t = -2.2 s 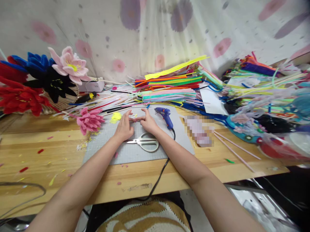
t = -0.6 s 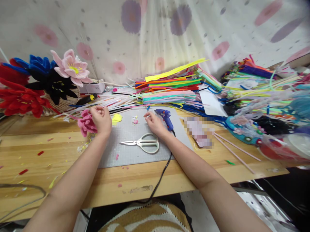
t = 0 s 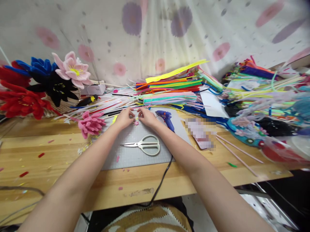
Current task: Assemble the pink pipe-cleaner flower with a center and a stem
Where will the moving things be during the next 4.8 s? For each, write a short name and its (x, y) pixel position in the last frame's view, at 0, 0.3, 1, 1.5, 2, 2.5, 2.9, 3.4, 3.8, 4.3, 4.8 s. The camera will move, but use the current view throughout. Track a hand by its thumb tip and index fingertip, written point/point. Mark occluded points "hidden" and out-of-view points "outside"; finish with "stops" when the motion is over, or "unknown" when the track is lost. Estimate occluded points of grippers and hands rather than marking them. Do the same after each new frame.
tiny white flower center: (136, 118) (136, 116) (131, 114) (133, 110) (133, 114) (133, 113) (132, 113) (127, 115) (125, 116) (134, 118) (135, 118)
left hand: (134, 120)/(135, 112) (133, 118)/(135, 111) (130, 116)/(131, 112) (132, 109)/(134, 111) (137, 115)/(136, 117) (131, 113)/(129, 113) (131, 114)/(124, 113) (128, 114)/(120, 111) (127, 114)/(118, 109) (135, 122)/(135, 113) (135, 122)/(137, 114)
right hand: (141, 118)/(137, 113) (140, 116)/(136, 111) (139, 115)/(142, 109) (136, 112)/(141, 107) (133, 113)/(138, 107) (133, 110)/(140, 107) (133, 110)/(140, 107) (125, 117)/(132, 113) (142, 114)/(143, 115) (148, 122)/(145, 119) (147, 124)/(140, 118)

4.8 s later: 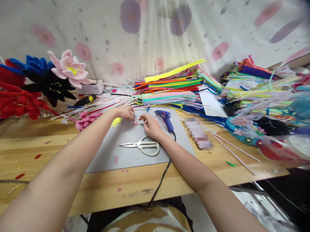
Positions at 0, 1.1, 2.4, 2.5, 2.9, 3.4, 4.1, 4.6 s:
left hand: (134, 122)/(136, 113) (138, 120)/(135, 112) (135, 120)/(135, 112) (135, 121)/(135, 113) (135, 120)/(135, 112) (136, 118)/(133, 112) stops
right hand: (146, 124)/(139, 118) (134, 123)/(140, 116) (133, 124)/(137, 116) (133, 124)/(137, 116) (134, 124)/(138, 116) (135, 122)/(140, 115) stops

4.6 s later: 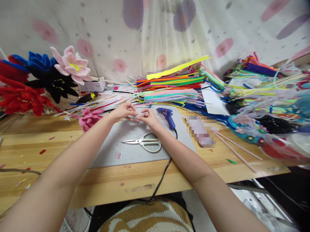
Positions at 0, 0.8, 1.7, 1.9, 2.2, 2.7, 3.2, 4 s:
right hand: (137, 118)/(143, 112) (146, 120)/(146, 113) (146, 124)/(138, 118) stops

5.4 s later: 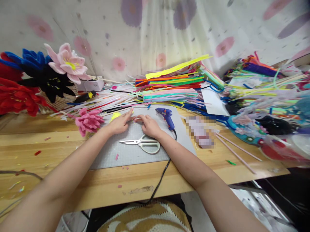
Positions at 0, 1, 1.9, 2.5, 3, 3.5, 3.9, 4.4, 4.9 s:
right hand: (144, 125)/(136, 118) (144, 125)/(137, 118) (144, 125)/(137, 118) (144, 125)/(137, 118) (144, 126)/(137, 117) (144, 126)/(137, 117) (144, 125)/(137, 118) (146, 124)/(139, 114) (147, 124)/(141, 112)

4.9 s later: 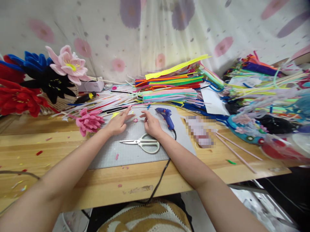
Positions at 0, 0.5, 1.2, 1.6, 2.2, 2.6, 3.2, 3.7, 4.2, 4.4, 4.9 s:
left hand: (123, 125)/(131, 105) (118, 114)/(114, 103) (128, 113)/(126, 104) (127, 114)/(125, 105) (125, 114)/(124, 106) (126, 114)/(124, 108) (123, 114)/(123, 107) (130, 110)/(128, 104) (135, 111)/(129, 109) (133, 110)/(127, 108) (125, 112)/(125, 109)
right hand: (147, 123)/(141, 112) (148, 121)/(143, 118) (148, 122)/(144, 117) (136, 111)/(138, 108) (135, 107)/(140, 103) (132, 111)/(137, 106) (136, 110)/(142, 106) (137, 113)/(143, 108) (134, 112)/(140, 106) (131, 110)/(138, 104) (140, 115)/(144, 111)

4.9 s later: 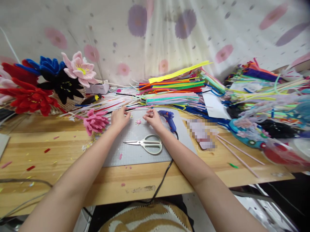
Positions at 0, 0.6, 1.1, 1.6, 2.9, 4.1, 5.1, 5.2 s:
left hand: (129, 113)/(129, 110) (128, 111)/(127, 107) (136, 113)/(133, 111) (143, 118)/(141, 118) (130, 118)/(131, 114) (131, 128)/(136, 113) (132, 128)/(139, 116) (132, 128)/(139, 116)

